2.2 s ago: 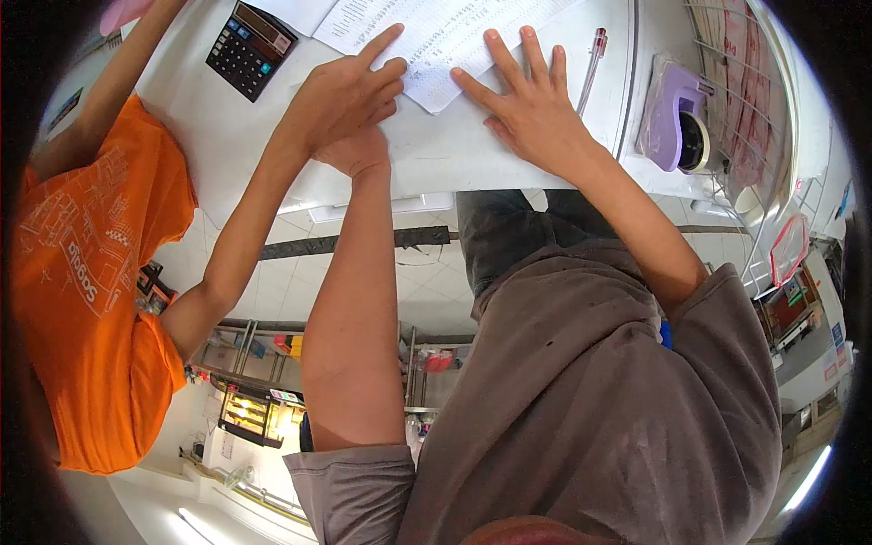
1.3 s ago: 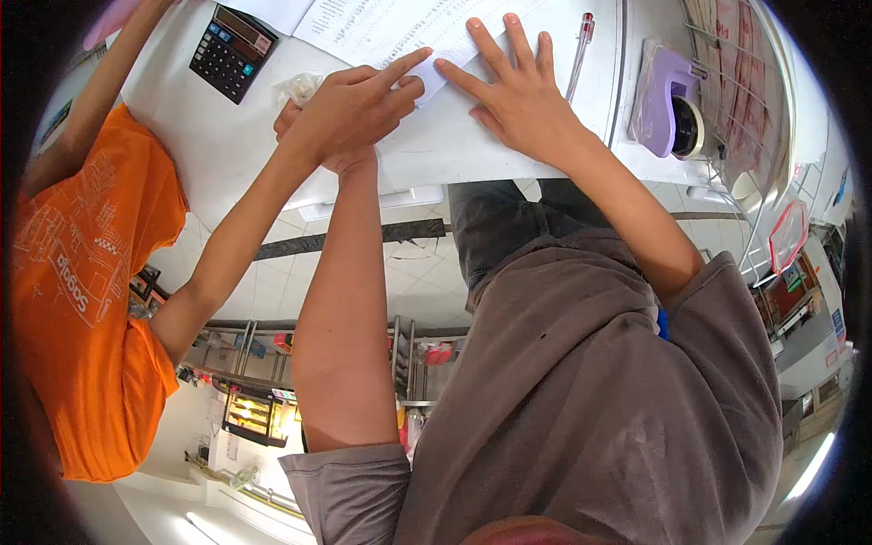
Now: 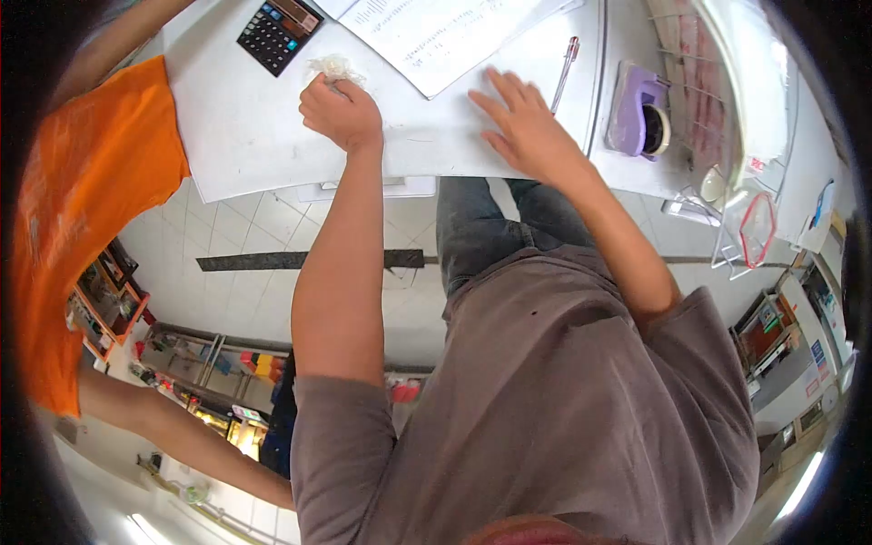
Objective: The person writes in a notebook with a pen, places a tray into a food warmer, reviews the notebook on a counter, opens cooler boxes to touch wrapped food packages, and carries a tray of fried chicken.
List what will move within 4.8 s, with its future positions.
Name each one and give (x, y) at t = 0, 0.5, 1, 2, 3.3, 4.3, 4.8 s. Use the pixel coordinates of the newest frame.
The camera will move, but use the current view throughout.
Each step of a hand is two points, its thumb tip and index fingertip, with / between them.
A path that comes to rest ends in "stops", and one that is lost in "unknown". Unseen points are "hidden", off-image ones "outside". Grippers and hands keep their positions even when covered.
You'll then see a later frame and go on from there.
crumpled clear plastic wrapper: (332, 69) (409, 178) (503, 337) (586, 392) hidden hidden hidden
blue cooler box lid with small white sticker: hidden hidden (584, 413) (584, 413) (580, 447) (598, 441) (598, 441)
blue cooler box lid with yellow edge label: hidden hidden (643, 408) (643, 408) (643, 408) (643, 408) (643, 426)
left hand: (340, 82)/(327, 78) (415, 190)/(405, 182) (508, 340)/(503, 331) (617, 404)/(614, 401) (611, 455)/(603, 451) (666, 395)/(669, 388) (664, 429)/(663, 421)
right hand: (491, 131)/(474, 93) (512, 251)/(490, 208) (509, 340)/(494, 346) (588, 393)/(581, 393) (602, 448)/(591, 457) (620, 423)/(613, 427) (618, 412)/(611, 415)

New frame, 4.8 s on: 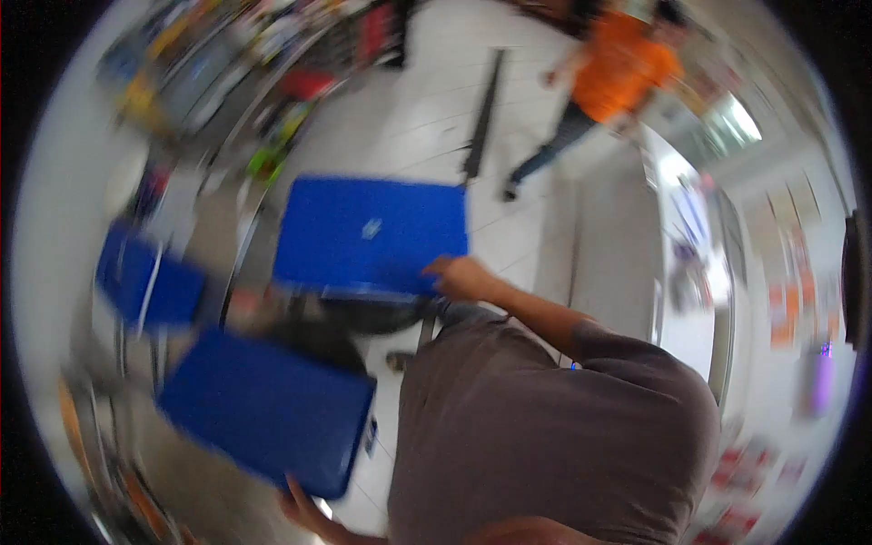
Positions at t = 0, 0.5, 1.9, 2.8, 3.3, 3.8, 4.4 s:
blue cooler box lid with yellow edge label: (266, 406) (279, 331) (282, 342) (274, 360) (277, 373) (256, 353) (261, 343)
left hand: (286, 471)/(285, 468) (324, 334)/(275, 344) (314, 359)/(268, 367) (302, 392)/(264, 392) (302, 392)/(251, 403) (312, 383)/(305, 359) (317, 367)/(309, 343)
right hand: (441, 286)/(426, 272) (443, 283)/(432, 269) (431, 372)/(417, 363) (457, 410)/(441, 382) (537, 447)/(539, 429) (315, 463)/(300, 451) (322, 442)/(311, 429)

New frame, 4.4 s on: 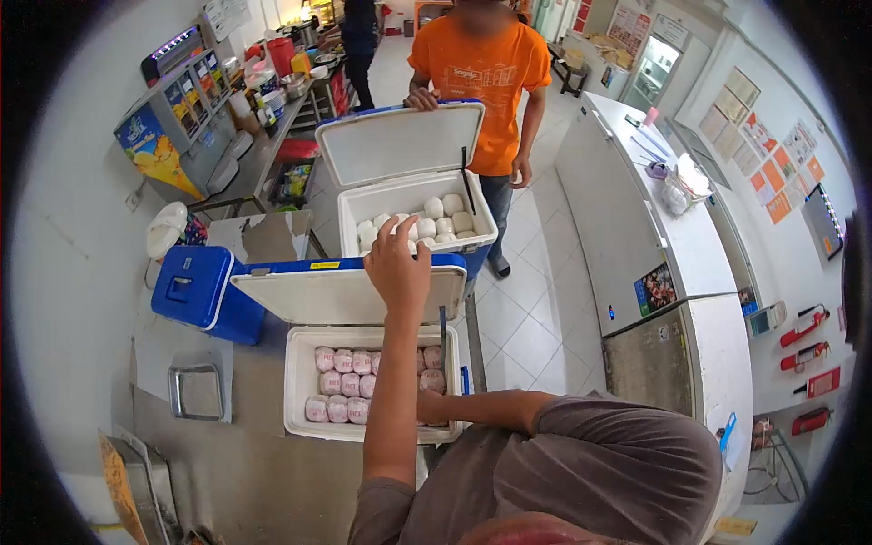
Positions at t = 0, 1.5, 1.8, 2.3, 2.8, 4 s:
blue cooler box lid with yellow edge label: (350, 287) (361, 287) (359, 288) (357, 296) (359, 307) (371, 374)
left hand: (419, 245)/(412, 219) (416, 244)/(407, 217) (417, 245)/(407, 219) (419, 250)/(407, 227) (417, 256)/(403, 234) (423, 432)/(427, 404)
right hand: (413, 415)/(399, 407) (418, 420)/(411, 415) (422, 420)/(417, 415) (442, 422)/(437, 422) (544, 399)/(541, 391) (603, 451)/(602, 448)

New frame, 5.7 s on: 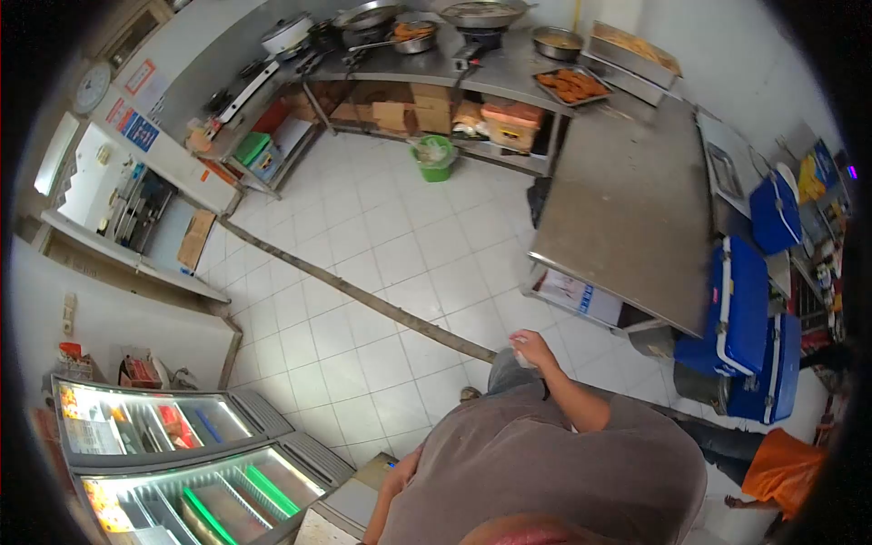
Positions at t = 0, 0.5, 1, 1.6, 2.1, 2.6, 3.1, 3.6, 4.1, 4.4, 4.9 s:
crumpled clear plastic wrapper: (522, 356) (324, 212) hidden hidden hidden hidden hidden hidden hidden hidden hidden
metal tray of fried chicken: (571, 86) (571, 86) (571, 86) (571, 86) (571, 86) (575, 93) (573, 83) (592, 114) (533, 238) (559, 347) (660, 504)
left hand: (431, 444)/(432, 457) (320, 218)/(342, 215) (255, 250)/(264, 261) (316, 180)/(320, 191) (495, 105)/(492, 116) (540, 102)/(533, 107) (534, 86)/(528, 88) (580, 96)/(573, 91) (563, 218)/(565, 210) (598, 310)/(600, 298) (681, 450)/(682, 437)
right hand: (513, 343)/(511, 340) (313, 216)/(311, 205) (319, 201)/(318, 201) (434, 177)/(437, 182) (560, 156)/(562, 159) (605, 110)/(608, 114) (604, 120)/(607, 123) (585, 170)/(587, 176) (459, 316)/(460, 327) (468, 407)/(468, 412) outside

